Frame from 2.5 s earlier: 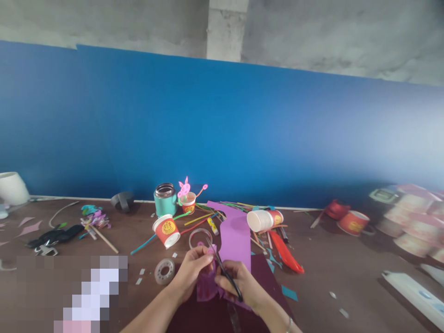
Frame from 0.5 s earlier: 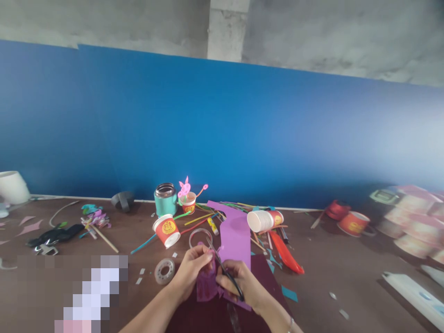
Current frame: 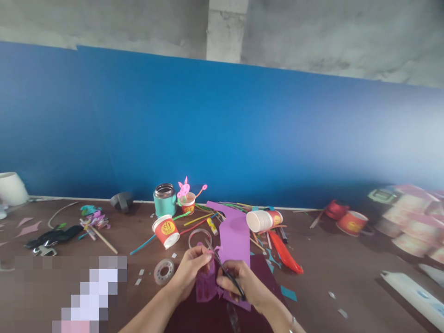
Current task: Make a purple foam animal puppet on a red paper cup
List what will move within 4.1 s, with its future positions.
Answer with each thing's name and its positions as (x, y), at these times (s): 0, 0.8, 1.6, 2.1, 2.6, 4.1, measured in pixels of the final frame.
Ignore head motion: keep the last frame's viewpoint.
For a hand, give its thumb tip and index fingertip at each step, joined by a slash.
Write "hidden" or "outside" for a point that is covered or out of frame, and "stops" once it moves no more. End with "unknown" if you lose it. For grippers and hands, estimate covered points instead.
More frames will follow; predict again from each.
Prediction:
black-handled scissors: (227, 274) (227, 269) (231, 261) (232, 261) (232, 259) (236, 258)
purple foam piece with drawn rabbit face: (206, 280) (207, 280) (206, 280) (215, 301) hidden (204, 236)
small round purple foam cutout: hidden (210, 252) (200, 245) stops
left hand: (215, 253)/(209, 263) (212, 250)/(208, 261) (200, 267)/(197, 255) (201, 267)/(202, 257) unknown
right hand: (215, 282)/(220, 281) (217, 273)/(223, 277) (220, 265)/(226, 269) (222, 263)/(226, 266) (223, 262)/(227, 265) (227, 256)/(224, 256)

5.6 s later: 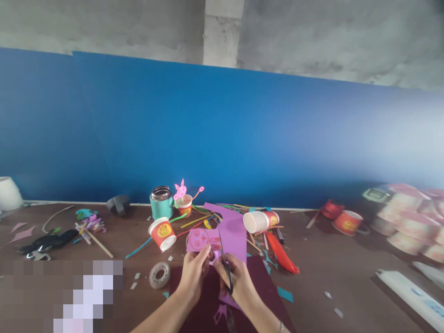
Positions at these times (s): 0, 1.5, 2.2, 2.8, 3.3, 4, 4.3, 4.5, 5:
purple foam piece with drawn rabbit face: (203, 240) (205, 232) (208, 231) (209, 231) (211, 231) (211, 231) (213, 231) stops
left hand: (211, 245)/(209, 263) (214, 246)/(215, 255) (213, 245)/(214, 255) (210, 243)/(211, 256) (211, 244)/(211, 256) (208, 243)/(208, 255) (207, 242)/(205, 254) (205, 241)/(203, 253) (208, 242)/(208, 251)
right hand: (212, 262)/(217, 270) (212, 267)/(215, 273) (211, 269)/(216, 274) stops

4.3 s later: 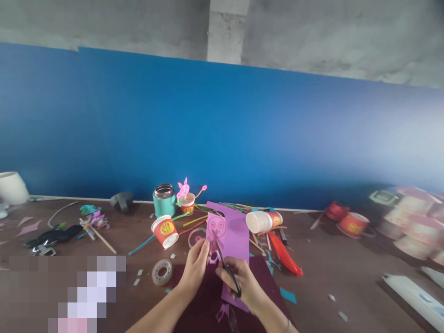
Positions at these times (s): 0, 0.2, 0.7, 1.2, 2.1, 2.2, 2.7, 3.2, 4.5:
purple foam piece with drawn rabbit face: (216, 230) (217, 231) (219, 231) (218, 247) (223, 253) (223, 253) (222, 255) stops
right hand: (214, 268)/(220, 275) (214, 269)/(220, 276) (214, 271)/(219, 276) (214, 276)/(221, 282) (221, 275)/(224, 244) (222, 274)/(223, 245) (221, 277)/(218, 253) stops

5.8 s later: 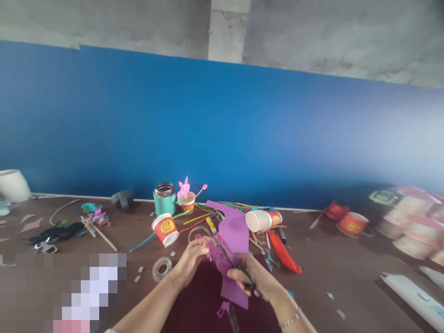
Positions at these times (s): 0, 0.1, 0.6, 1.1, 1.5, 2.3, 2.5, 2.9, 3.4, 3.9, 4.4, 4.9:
black-handled scissors: (234, 265) (236, 263) (238, 272) (242, 279) (233, 257) (223, 266) stops
purple foam piece with drawn rabbit face: (221, 256) (222, 258) (223, 272) (223, 294) (204, 221) (205, 227) (205, 228) (206, 228) (205, 228) (206, 227) (209, 226) (210, 227)
left hand: (210, 252)/(206, 257) (211, 254)/(207, 260) (220, 258)/(221, 264) (220, 279)/(216, 279) (203, 231)/(200, 237) (210, 238)/(204, 246) (211, 239)/(205, 246) (211, 239)/(205, 246) (211, 239)/(205, 246) (210, 238)/(204, 246) (213, 238)/(210, 250) (217, 243)/(212, 253)
right hand: (227, 273)/(228, 269) (228, 270)/(230, 268) (237, 285)/(233, 280) (244, 295)/(227, 279) (226, 260)/(225, 264) (215, 270)/(216, 274) (215, 269)/(216, 273) (215, 269)/(216, 273) (216, 269)/(216, 274) stops

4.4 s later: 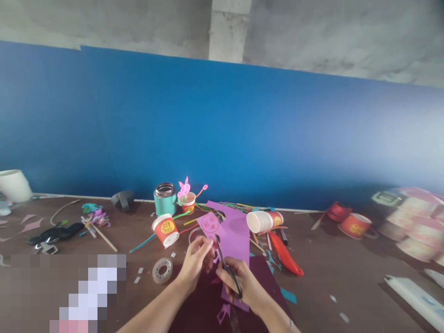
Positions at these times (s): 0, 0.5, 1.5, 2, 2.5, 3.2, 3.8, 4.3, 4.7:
purple foam piece with drawn rabbit face: (210, 227) (210, 228) (213, 229) (217, 229) (223, 232) (218, 244) (222, 253) stops
left hand: (213, 239)/(211, 251) (217, 244)/(213, 254) (215, 245)/(210, 253) (212, 245)/(206, 252) (215, 241)/(209, 251) (207, 234)/(207, 243) (212, 238)/(209, 249) stops
right hand: (215, 270)/(219, 277) (215, 270)/(219, 277) (215, 274)/(223, 278) (215, 275)/(222, 280) (218, 270)/(223, 275) (217, 274)/(218, 255) (218, 272)/(230, 240) (219, 270)/(226, 244) (218, 271)/(223, 245)

